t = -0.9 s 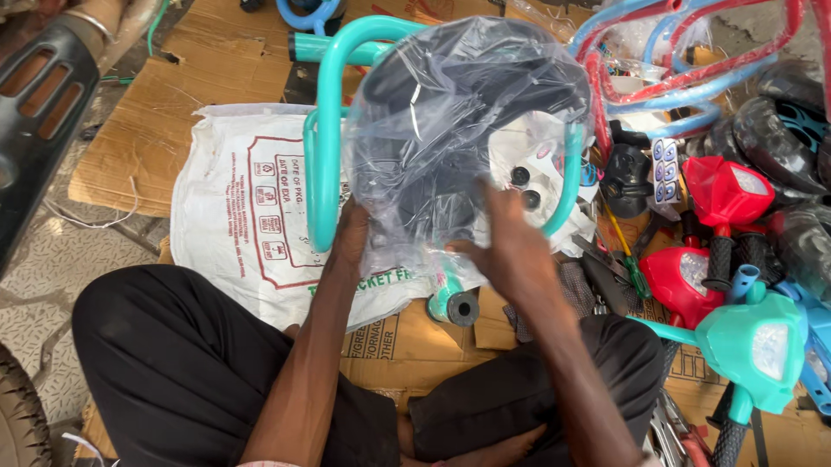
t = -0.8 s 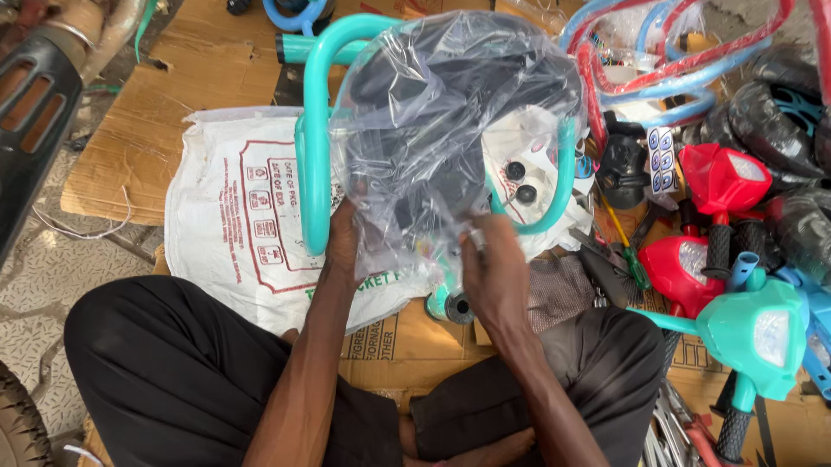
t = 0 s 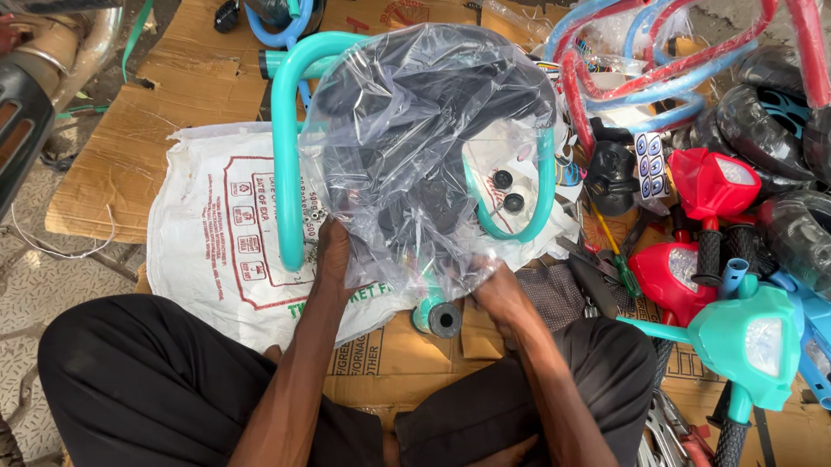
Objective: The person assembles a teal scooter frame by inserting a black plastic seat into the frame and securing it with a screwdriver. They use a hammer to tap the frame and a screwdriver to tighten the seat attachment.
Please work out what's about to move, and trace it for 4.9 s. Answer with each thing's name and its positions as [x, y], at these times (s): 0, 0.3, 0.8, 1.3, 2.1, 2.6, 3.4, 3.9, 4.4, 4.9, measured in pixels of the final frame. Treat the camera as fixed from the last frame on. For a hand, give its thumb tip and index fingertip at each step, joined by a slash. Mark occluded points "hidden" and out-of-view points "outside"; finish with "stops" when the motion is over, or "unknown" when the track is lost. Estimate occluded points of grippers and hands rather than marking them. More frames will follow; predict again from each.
left hand: [347, 205]/[362, 201] [357, 209]/[371, 206] [368, 209]/[374, 198] [372, 209]/[376, 195] [375, 209]/[380, 194] [371, 215]/[379, 198] stops
right hand: [454, 273]/[448, 278] [452, 235]/[448, 217] [452, 200]/[451, 182] [466, 159]/[444, 155] [449, 184]/[442, 165] [452, 187]/[450, 174] [456, 200]/[442, 178] [471, 205]/[463, 194] [461, 268]/[466, 247] [432, 362]/[448, 297]

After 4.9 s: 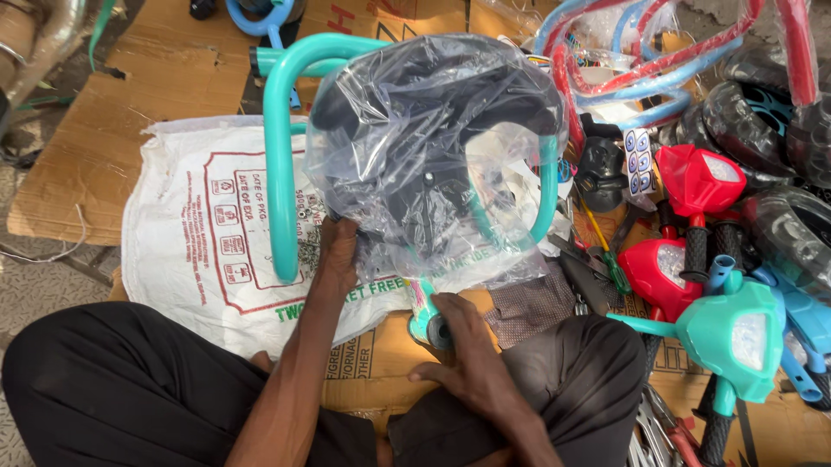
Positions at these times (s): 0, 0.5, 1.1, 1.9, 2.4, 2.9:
teal scooter frame with plastic-wrapped black seat: [415, 169] [418, 79] outside outside outside [449, 46]
left hand: [363, 212]/[367, 200] [316, 158]/[359, 140] [446, 39]/outside outside outside outside
right hand: [424, 363]/[440, 297] [471, 301]/[487, 253] outside outside [716, 75]/outside [527, 124]/[600, 29]

